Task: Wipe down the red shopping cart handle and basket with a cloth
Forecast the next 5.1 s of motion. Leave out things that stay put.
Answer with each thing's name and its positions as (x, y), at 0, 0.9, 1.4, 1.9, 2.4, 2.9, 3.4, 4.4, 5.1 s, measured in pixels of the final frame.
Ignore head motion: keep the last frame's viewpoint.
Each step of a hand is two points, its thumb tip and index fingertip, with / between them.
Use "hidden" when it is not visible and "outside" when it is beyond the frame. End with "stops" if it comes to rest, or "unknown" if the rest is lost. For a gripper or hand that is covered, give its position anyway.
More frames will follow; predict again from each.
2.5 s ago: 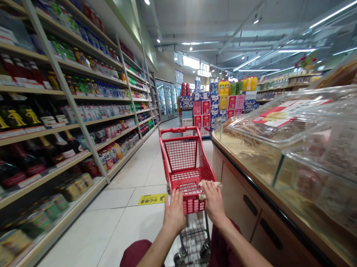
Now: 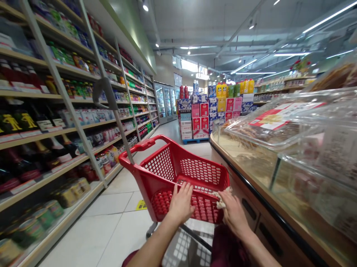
red shopping cart: (181, 184) (179, 188) (178, 191) (179, 194) (179, 195) (176, 197) (178, 203) (177, 200) (175, 200)
off-white cloth: (223, 198) (212, 188) (222, 187) (204, 191) (204, 191) (212, 193) (214, 198) (215, 192) (193, 195)
left hand: (193, 203)/(190, 184) (188, 206)/(188, 186) (194, 211)/(191, 187) (194, 210)/(190, 188) (175, 209)/(175, 189) (180, 211)/(176, 192) (181, 221)/(177, 198) (175, 214)/(176, 192) (172, 213)/(174, 192)
right hand: (227, 205)/(218, 191) (218, 196)/(208, 183) (225, 196)/(217, 183) (213, 198)/(203, 186) (209, 197)/(200, 184) (218, 202)/(209, 188) (221, 207)/(212, 193) (217, 203)/(210, 187) (200, 207)/(190, 192)

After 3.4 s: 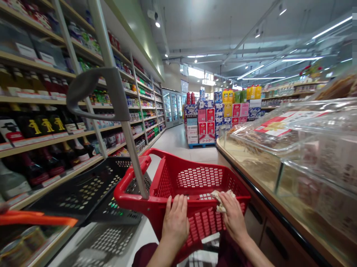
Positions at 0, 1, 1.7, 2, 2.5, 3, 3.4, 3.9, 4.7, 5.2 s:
red shopping cart: (187, 202) (187, 198) (184, 199) (184, 198) (187, 199) (186, 198) (184, 197) (183, 194) (187, 196) (189, 198)
off-white cloth: (221, 200) (222, 195) (201, 196) (203, 196) (196, 197) (178, 194) (172, 193) (171, 194) (157, 189) (156, 189)
left hand: (190, 218)/(186, 197) (185, 212)/(185, 192) (182, 210)/(184, 191) (186, 208)/(186, 189) (191, 198)/(195, 192) (175, 197)/(181, 191) (167, 199)/(175, 190) (176, 201)/(177, 191) (152, 196)/(160, 186) (151, 194)/(159, 184)
right hand: (228, 209)/(219, 195) (224, 205)/(217, 190) (208, 207)/(198, 192) (207, 205)/(201, 189) (204, 201)/(203, 189) (201, 202)/(199, 190) (199, 203)/(197, 191) (197, 204)/(195, 192) (200, 204)/(196, 192) (201, 206)/(196, 192)

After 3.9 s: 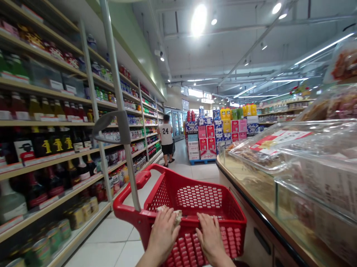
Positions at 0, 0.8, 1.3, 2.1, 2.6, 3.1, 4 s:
off-white cloth: (172, 215) (158, 210) (156, 210) (183, 213) (188, 223) (206, 222) (213, 219)
left hand: (177, 224)/(178, 213) (152, 217)/(161, 207) (151, 215)/(159, 204) (179, 217)/(181, 201) (161, 225)/(164, 209) (171, 233)/(172, 211) (170, 234)/(173, 212)
right hand: (198, 228)/(196, 214) (201, 228)/(198, 214) (203, 231)/(198, 214) (192, 232)/(188, 209) (193, 223)/(186, 214) (211, 225)/(203, 215) (218, 223)/(212, 215)

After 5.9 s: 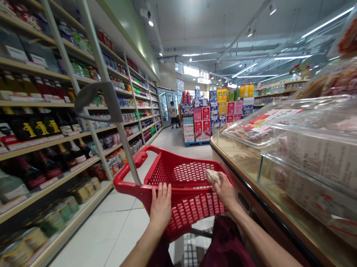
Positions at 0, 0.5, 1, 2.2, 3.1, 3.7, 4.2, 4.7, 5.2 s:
off-white cloth: (213, 177) (210, 182) (207, 187) (197, 185) (179, 185) (183, 186) (184, 188) (183, 207) (192, 204)

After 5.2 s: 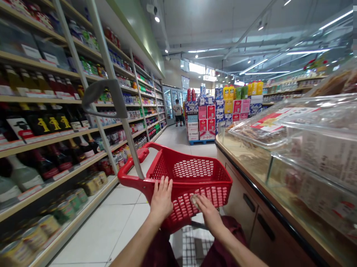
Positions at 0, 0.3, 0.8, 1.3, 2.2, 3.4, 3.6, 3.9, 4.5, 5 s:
off-white cloth: (195, 200) (205, 200) (215, 199) (229, 185) (229, 179) (199, 181) (211, 180) (205, 180) (191, 182) (175, 181)
left hand: (174, 199)/(171, 180) (172, 199)/(171, 180) (172, 199)/(171, 180) (172, 199)/(172, 180) (174, 199)/(172, 180) (176, 200)/(173, 181) (177, 201)/(174, 181) (177, 201)/(174, 181) (179, 198)/(177, 180) (148, 189)/(147, 173)
right hand: (203, 203)/(195, 195) (214, 204)/(205, 197) (223, 204)/(215, 194) (236, 198)/(231, 185) (235, 189)/(230, 178) (203, 183)/(198, 180) (210, 181)/(204, 178) (205, 182)/(199, 178) (197, 187)/(190, 178) (182, 186)/(174, 177)

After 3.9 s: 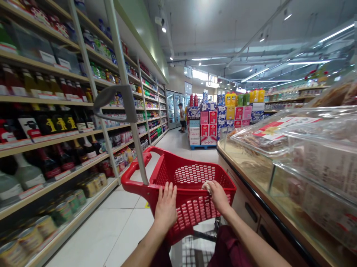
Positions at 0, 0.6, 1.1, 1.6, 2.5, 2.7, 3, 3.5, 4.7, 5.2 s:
off-white cloth: (206, 187) (193, 188) (176, 186) (164, 185) (160, 165) (142, 132) (146, 162) (149, 172) (166, 203) (175, 218)
left hand: (178, 207)/(176, 186) (180, 205)/(178, 185) (150, 194)/(149, 177) (151, 196)/(153, 179) (151, 199)/(153, 180) (152, 199)/(153, 180) (152, 199)/(153, 180) (153, 199)/(153, 180) (151, 199)/(153, 180) (150, 198)/(153, 180)
right hand: (207, 189)/(201, 184) (199, 193)/(191, 184) (183, 192)/(176, 182) (169, 190)/(161, 181) (168, 170)/(159, 159) (152, 144)/(142, 131) (152, 165)/(140, 158) (157, 177)/(145, 169) (173, 208)/(163, 201) (181, 214)/(173, 208)

